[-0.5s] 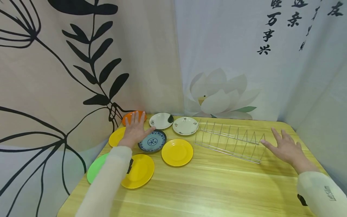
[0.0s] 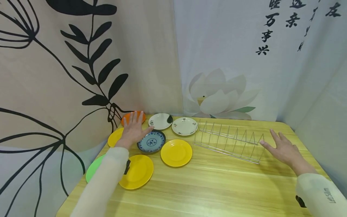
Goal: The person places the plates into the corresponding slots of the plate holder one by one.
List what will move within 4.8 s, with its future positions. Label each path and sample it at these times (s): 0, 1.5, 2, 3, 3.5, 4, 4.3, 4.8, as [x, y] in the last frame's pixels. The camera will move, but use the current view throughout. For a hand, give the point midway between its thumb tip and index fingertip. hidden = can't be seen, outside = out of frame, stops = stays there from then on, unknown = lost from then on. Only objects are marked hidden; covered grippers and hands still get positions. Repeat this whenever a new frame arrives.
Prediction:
green plate: [95, 168] [95, 168] [95, 168] [95, 168] [106, 168] [109, 166] [111, 162] [114, 149]
left hand: [144, 119] [142, 128] [129, 132] [90, 153] [87, 162] [90, 165] [92, 161] [97, 150]

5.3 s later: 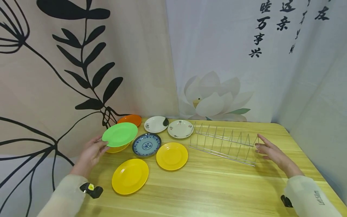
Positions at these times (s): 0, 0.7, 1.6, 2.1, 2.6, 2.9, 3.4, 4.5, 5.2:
green plate: [120, 134] [156, 122] [192, 122] [217, 125] [234, 128] [240, 132] [245, 131] [250, 145] [250, 145]
left hand: [103, 138] [138, 122] [176, 119] [199, 120] [218, 122] [224, 123] [235, 120] [234, 124] [213, 122]

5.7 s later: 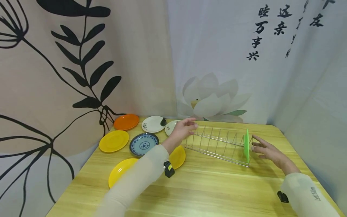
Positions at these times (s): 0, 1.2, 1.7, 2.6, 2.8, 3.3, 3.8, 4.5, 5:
yellow plate: [120, 172] [120, 172] [120, 172] [120, 172] [120, 172] [128, 176] [128, 176] [127, 171] [136, 147]
left hand: [194, 122] [133, 130] [119, 138] [110, 157] [111, 161] [113, 165] [115, 166] [114, 160] [122, 139]

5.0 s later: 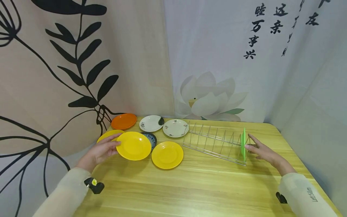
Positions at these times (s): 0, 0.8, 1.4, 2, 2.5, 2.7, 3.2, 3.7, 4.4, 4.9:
yellow plate: [133, 146] [174, 127] [194, 124] [215, 124] [228, 127] [231, 130] [235, 138] [235, 143] stops
left hand: [120, 138] [160, 120] [181, 117] [203, 117] [219, 119] [223, 121] [232, 128] [228, 132] [201, 129] [173, 128]

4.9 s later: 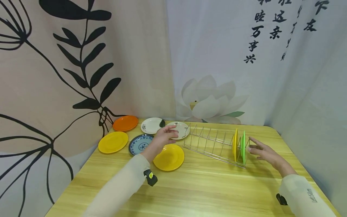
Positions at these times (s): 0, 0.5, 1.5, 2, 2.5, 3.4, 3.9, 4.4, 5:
left hand: [175, 129] [156, 128] [109, 129] [95, 136] [94, 145] [100, 146] [105, 144] [105, 142] [99, 139]

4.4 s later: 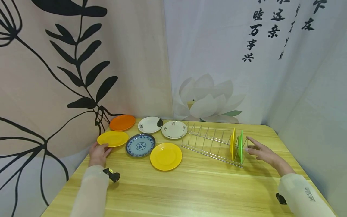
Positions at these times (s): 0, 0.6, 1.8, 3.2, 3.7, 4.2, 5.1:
yellow plate: [113, 139] [108, 137] [146, 118] [200, 124] [211, 126] [218, 129] [226, 142]
left hand: [102, 142] [95, 139] [132, 117] [186, 118] [198, 120] [208, 121] [220, 131]

